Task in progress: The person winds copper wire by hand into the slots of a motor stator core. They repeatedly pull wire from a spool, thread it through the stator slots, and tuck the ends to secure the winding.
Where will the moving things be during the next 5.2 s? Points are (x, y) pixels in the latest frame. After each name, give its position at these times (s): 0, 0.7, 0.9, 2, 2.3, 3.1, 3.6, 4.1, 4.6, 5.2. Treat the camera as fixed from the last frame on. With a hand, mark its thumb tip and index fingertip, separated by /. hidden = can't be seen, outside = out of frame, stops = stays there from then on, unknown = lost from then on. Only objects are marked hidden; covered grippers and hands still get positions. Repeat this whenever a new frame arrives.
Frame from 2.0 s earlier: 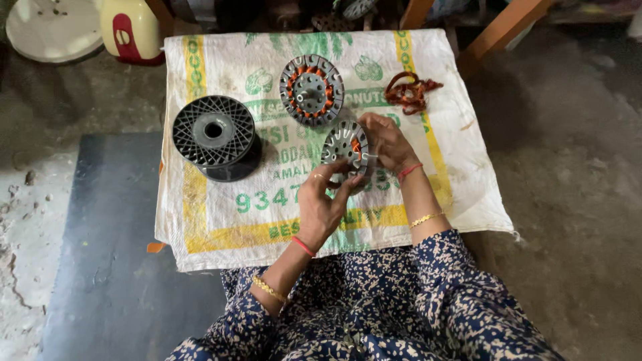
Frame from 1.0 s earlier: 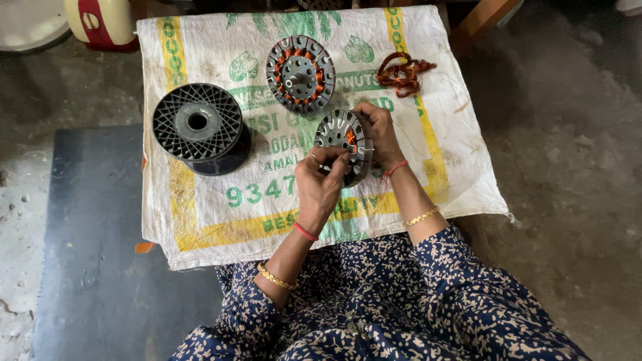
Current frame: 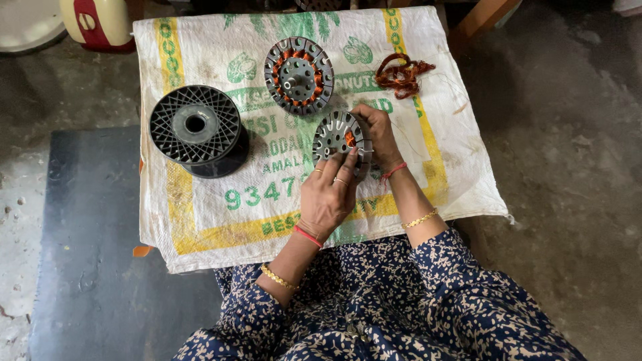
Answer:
left hand: (350, 175)/(353, 148) (348, 173)/(352, 147) (349, 175)/(351, 153) (354, 183)/(355, 150) (356, 184)/(355, 152) (352, 155)/(349, 153) (360, 153)/(348, 159) (343, 152)/(345, 157) (360, 161)/(353, 155) (341, 165)/(345, 169)
right hand: (350, 117)/(350, 124) (371, 128)/(353, 124) (363, 122)/(352, 124) (355, 118)/(352, 124) (357, 116)/(352, 123) (350, 120)/(351, 125) stops

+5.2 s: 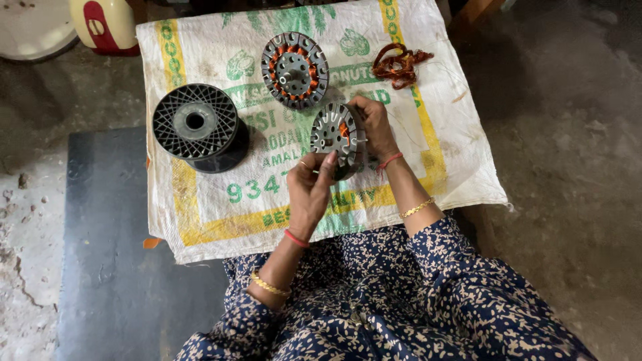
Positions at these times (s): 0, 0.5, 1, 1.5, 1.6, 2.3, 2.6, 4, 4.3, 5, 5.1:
left hand: (334, 158)/(339, 162) (356, 221)/(347, 199) (323, 215)/(328, 205) (265, 185)/(275, 180) (257, 187)/(265, 180) (264, 182)/(263, 194) (253, 185)/(252, 187) (318, 135)/(315, 141) (326, 152)/(325, 155) (351, 159)/(353, 155) (354, 159)/(354, 155)
right hand: (345, 110)/(346, 116) (357, 99)/(356, 105) (304, 264)/(303, 233) (294, 218)/(299, 192) (294, 218)/(300, 189) (298, 208)/(292, 218) (380, 144)/(375, 161) (361, 137)/(357, 142) (356, 143)/(349, 144) (348, 141)/(344, 142) (349, 142)/(346, 142)

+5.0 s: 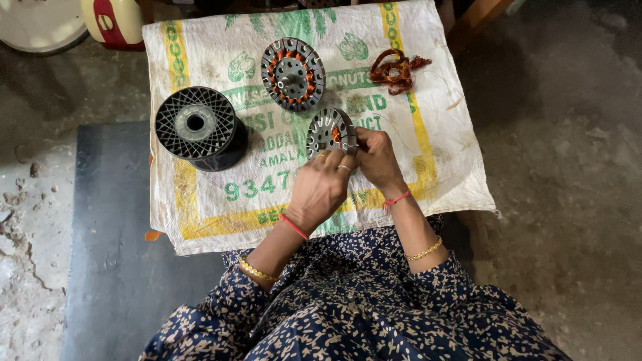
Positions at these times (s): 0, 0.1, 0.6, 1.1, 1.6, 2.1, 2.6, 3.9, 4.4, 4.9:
left hand: (346, 165)/(347, 161) (349, 165)/(349, 162) (349, 163)/(350, 156) (346, 170)/(353, 150) (352, 161)/(350, 154) (356, 155)/(348, 153) (339, 136)/(336, 136) (354, 123)/(343, 120) (351, 123)/(343, 122) (344, 126)/(335, 130)
right hand: (344, 146)/(341, 147) (346, 147)/(342, 147) (349, 156)/(345, 153) (358, 164)/(353, 153) (355, 169)/(353, 145) (354, 159)/(351, 148) (356, 151)/(358, 153) (355, 150)/(356, 148) (362, 147)/(357, 151) (359, 142)/(354, 146)

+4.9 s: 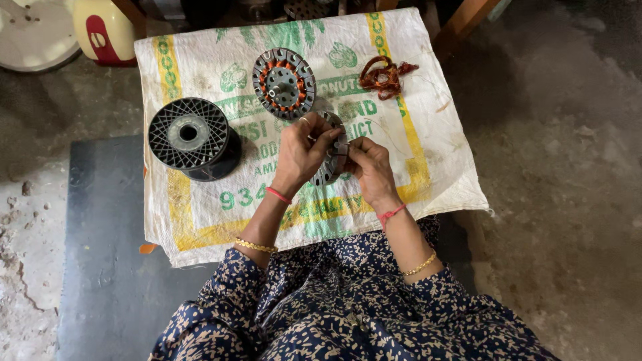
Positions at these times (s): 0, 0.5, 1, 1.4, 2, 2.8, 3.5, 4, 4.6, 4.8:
left hand: (336, 131)/(327, 135) (314, 135)/(312, 139) (306, 145)/(303, 148) (309, 152)/(304, 157) (312, 166)/(309, 171) (324, 197)/(313, 195) (328, 147)/(323, 150) (331, 137)/(322, 140) (322, 131)/(323, 125) (324, 130)/(322, 129)
right hand: (351, 146)/(347, 151) (345, 150)/(341, 152) (328, 148)/(346, 136) (328, 143)/(343, 136) (329, 141)/(343, 134) (331, 190)/(321, 182) (348, 154)/(349, 155) (350, 145)/(349, 148) (348, 137)/(348, 140) (349, 138)/(349, 142)

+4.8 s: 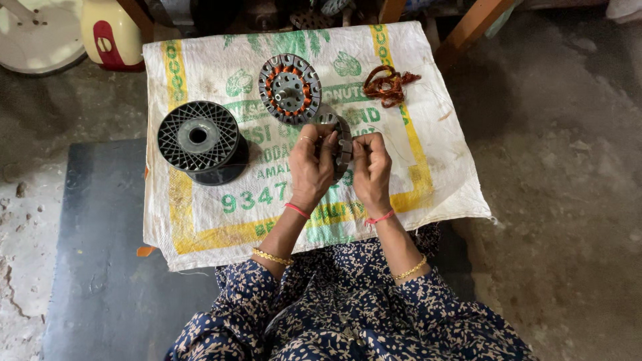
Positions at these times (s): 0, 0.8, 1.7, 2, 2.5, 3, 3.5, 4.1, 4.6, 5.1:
thin copper wire strand: hidden hidden (277, 173) (288, 179) (305, 189) (266, 182) hidden hidden hidden hidden
left hand: (333, 133)/(330, 132) (331, 141)/(329, 143) (321, 165)/(318, 160) (313, 178)/(317, 174) (313, 184)/(315, 179) (237, 186)/(236, 182) (161, 109)/(149, 119) (56, 82)/(63, 96) (107, 11)/(147, 32) (201, 211)/(194, 189)
right hand: (356, 142)/(356, 146) (354, 151)/(347, 153) (342, 159)/(358, 142) (338, 154)/(355, 140) (331, 148)/(352, 135) (300, 182)/(318, 175) (302, 174)/(320, 175) stops

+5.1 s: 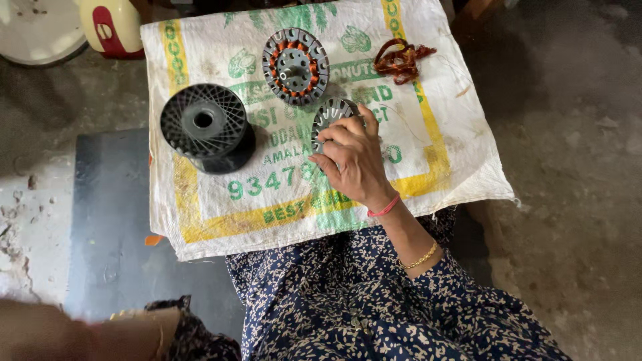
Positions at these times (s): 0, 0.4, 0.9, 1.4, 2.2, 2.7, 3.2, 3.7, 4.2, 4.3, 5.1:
left hand: (205, 198)/(197, 175) (152, 189)/(132, 168) (219, 268)/(245, 228) (216, 179)/(190, 130) (206, 103)/(209, 100) (106, 209)/(106, 209) (123, 177)/(66, 170) (323, 135)/(328, 130) (322, 154)/(342, 143) (326, 158)/(340, 146) (317, 132)/(317, 131)
right hand: (311, 157)/(327, 159) (308, 155)/(326, 157) (306, 153)/(325, 155) (307, 155)/(326, 157) (307, 158)/(323, 160) (308, 156)/(327, 161) (307, 164)/(326, 163) (316, 167)/(318, 157) (334, 164)/(330, 161) (343, 163)/(337, 158) (372, 162)/(358, 169)

